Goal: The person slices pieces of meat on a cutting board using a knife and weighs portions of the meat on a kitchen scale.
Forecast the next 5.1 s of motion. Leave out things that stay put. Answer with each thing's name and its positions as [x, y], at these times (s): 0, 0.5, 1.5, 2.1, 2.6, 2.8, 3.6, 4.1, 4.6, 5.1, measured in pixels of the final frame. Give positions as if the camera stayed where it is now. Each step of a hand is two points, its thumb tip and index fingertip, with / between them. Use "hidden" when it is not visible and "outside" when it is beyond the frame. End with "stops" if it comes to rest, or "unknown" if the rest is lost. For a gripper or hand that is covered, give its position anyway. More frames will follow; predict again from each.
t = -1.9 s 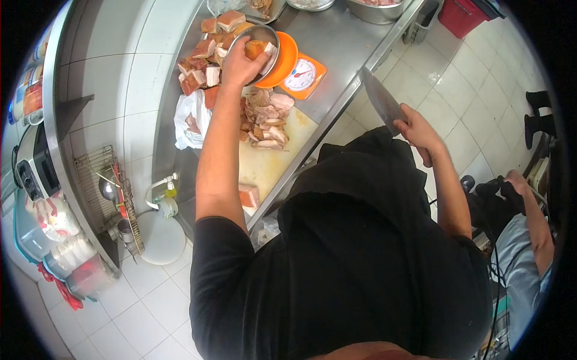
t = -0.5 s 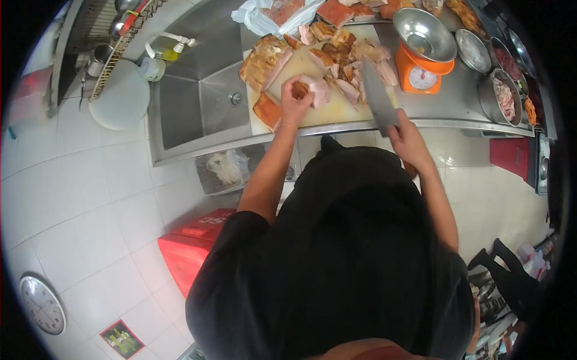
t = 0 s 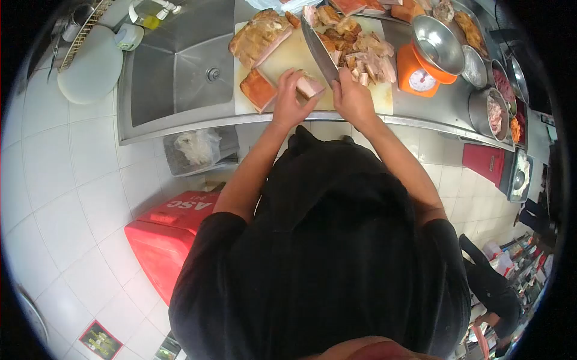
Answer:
large kitchen knife: [322, 56] [317, 61] [320, 79] [330, 93] [320, 80] [328, 87] [332, 77] [330, 83] [336, 58] [375, 84]
small pork belly chunk: [308, 86] [309, 85] [310, 85] [311, 85] [311, 84] [312, 85] [311, 86] [312, 86] [311, 87] [304, 72]
left hand: [316, 96]/[302, 74] [316, 94]/[305, 75] [316, 92]/[306, 76] [317, 91]/[307, 75] [314, 90]/[306, 75] [314, 91]/[307, 75] [315, 94]/[305, 76] [316, 93]/[305, 75] [317, 97]/[305, 73] [298, 67]/[295, 57]
right hand: [333, 83]/[341, 78] [328, 88]/[335, 84] [338, 103]/[343, 98] [354, 117]/[351, 108] [346, 106]/[342, 96] [352, 113]/[346, 101] [356, 105]/[353, 93] [352, 109]/[347, 99] [353, 82]/[350, 75] [386, 108]/[387, 103]

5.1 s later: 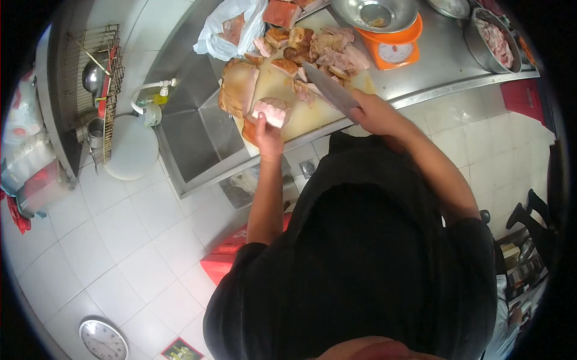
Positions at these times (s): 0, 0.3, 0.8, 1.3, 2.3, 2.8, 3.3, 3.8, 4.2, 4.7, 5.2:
large kitchen knife: [332, 91] [370, 102] [446, 132] [467, 137] [467, 116] [459, 119] [443, 73] [313, 114] [305, 100] [286, 104] [280, 104]
small pork belly chunk: [270, 112] [275, 63] [376, 3] [388, 3] outside outside hidden hidden hidden hidden hidden
pork belly block with orange-brown skin: [250, 131] [250, 131] [250, 131] [250, 131] [250, 131] [250, 131] [250, 131] [254, 128] [264, 119] [275, 122] [271, 123]
left hand: [260, 113]/[259, 101] [262, 61]/[254, 43] [385, 2]/outside [399, 14]/outside outside outside [216, 58]/[202, 54] [262, 127]/[242, 132] [272, 128]/[250, 115] [268, 132]/[252, 118] [274, 135]/[258, 120]
right hand: [353, 110]/[355, 102] [392, 122]/[391, 114] [450, 162]/[456, 156] [465, 162]/[470, 164] [468, 138]/[471, 136] [457, 141]/[458, 137] [443, 104]/[444, 92] [331, 119]/[330, 112] [319, 108]/[320, 103] [301, 123]/[305, 117] [296, 123]/[297, 116]

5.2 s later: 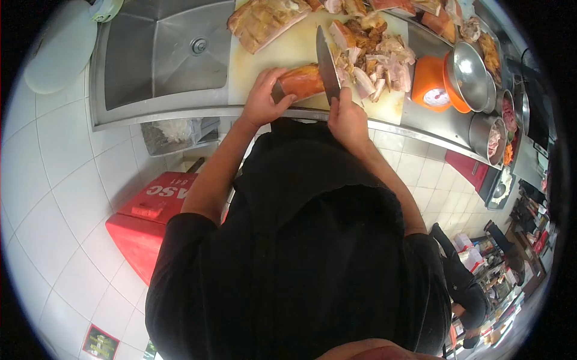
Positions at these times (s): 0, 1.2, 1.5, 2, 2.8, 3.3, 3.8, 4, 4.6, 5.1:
large kitchen knife: [328, 69] [327, 66] [326, 72] [320, 66] [322, 85] [318, 74] [366, 92] [389, 112] [420, 140] [410, 138]
thin pink pork slice: hidden hidden hidden hidden hidden hidden [328, 74] [328, 74] [321, 33] [347, 11]
left hand: [294, 96]/[285, 69] [312, 95]/[309, 74] [313, 92]/[310, 76] [311, 95]/[307, 74] [310, 95]/[306, 75] [310, 96]/[307, 77] [302, 97]/[298, 76] [325, 95]/[327, 70] [337, 50]/[322, 26] [314, 73]/[287, 44]
right hand: [334, 100]/[341, 95] [328, 97]/[337, 93] [328, 104]/[337, 103] [326, 98]/[335, 93] [340, 113]/[341, 101] [333, 111]/[335, 96] [369, 115]/[372, 105] [388, 135]/[392, 132] [414, 161]/[418, 158] [406, 160]/[411, 155]

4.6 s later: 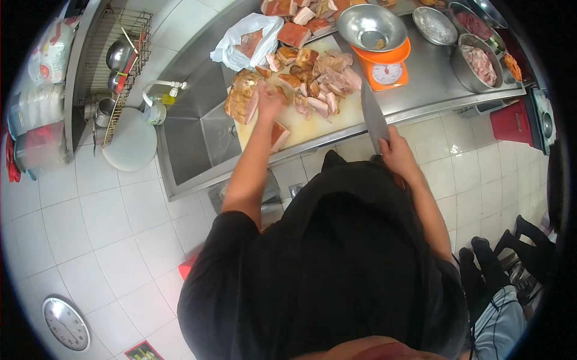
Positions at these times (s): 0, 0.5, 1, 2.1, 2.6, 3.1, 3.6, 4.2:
large kitchen knife: [374, 117] [369, 122] [320, 128] [280, 115] [275, 113] [278, 109] [297, 83] [317, 78]
pork belly block with orange-brown skin: [278, 135] [278, 135] [284, 118] [284, 122] [284, 123] [284, 123] [276, 128] [277, 132]
thin pink pork slice: [273, 90] [279, 64] stops
left hand: [284, 95]/[270, 85] [272, 119]/[250, 110] [290, 128]/[272, 108] [284, 132]/[270, 112] [284, 131]/[271, 111] [284, 132]/[270, 111] [280, 135]/[263, 120] [278, 143]/[275, 119]
right hand: [381, 139]/[386, 134] [378, 143]/[383, 136] [339, 142]/[340, 135] [297, 120]/[297, 115] [292, 124]/[297, 121] [299, 128]/[296, 118] [312, 100]/[316, 89] [331, 100]/[335, 92]

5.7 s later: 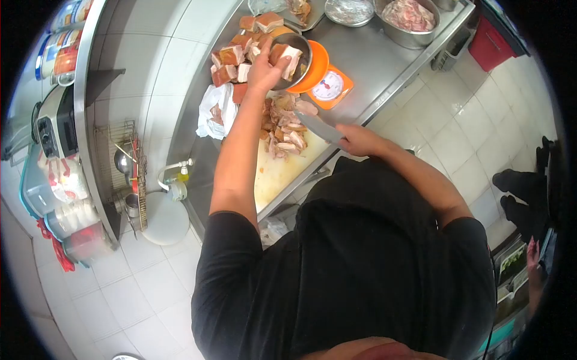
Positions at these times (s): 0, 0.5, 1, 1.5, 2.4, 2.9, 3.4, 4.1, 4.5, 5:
large kitchen knife: [322, 129] [322, 127] [322, 128] [321, 129] [279, 162] [266, 169] [264, 170] [268, 170] [263, 171] [262, 171]
pork belly block with orange-brown skin: [285, 59] [293, 59] [294, 58] [284, 57] [255, 175] [259, 177] [259, 180] [270, 180] [266, 179] [265, 175]
left hand: [290, 59]/[269, 41] [301, 63]/[281, 43] [302, 61]/[283, 39] [281, 48]/[273, 42] [261, 178]/[242, 174] [265, 185]/[246, 178] [263, 189]/[245, 180] [277, 189]/[257, 178] [274, 189]/[253, 179] [272, 184]/[251, 174]
right hand: [341, 142]/[337, 136] [343, 139]/[338, 134] [342, 140]/[336, 135] [340, 141]/[335, 138] [293, 171]/[293, 162] [278, 179]/[278, 171] [276, 177]/[276, 169] [281, 178]/[280, 171] [278, 182]/[280, 176] [277, 181]/[278, 175]

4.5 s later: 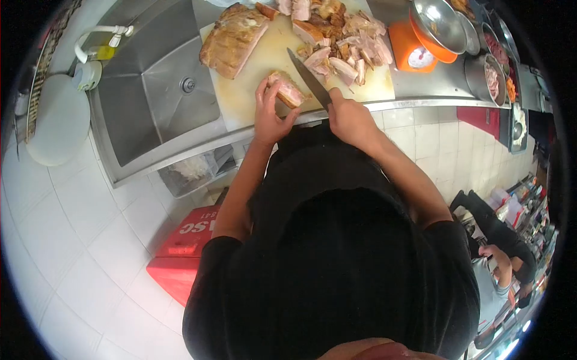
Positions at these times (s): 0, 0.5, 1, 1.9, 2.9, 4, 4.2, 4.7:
large kitchen knife: [311, 81] [312, 79] [334, 80] [307, 76] [295, 72] [303, 72] [325, 55] [370, 73]
pork belly block with orange-brown skin: [288, 90] [294, 86] [305, 76] [283, 89] [295, 91] [293, 88] [292, 89] [295, 85]
left hand: [299, 111]/[279, 82] [303, 103]/[284, 74] [290, 89]/[272, 71] [276, 87]/[266, 76] [286, 78]/[282, 72] [286, 77]/[282, 69] [285, 79]/[279, 69] [300, 86]/[272, 71]
right hand: [334, 109]/[337, 102] [336, 107]/[338, 100] [348, 96]/[348, 85] [326, 89]/[329, 83] [322, 88]/[327, 92] [328, 95]/[327, 83] [350, 84]/[351, 75] [382, 102]/[387, 97]

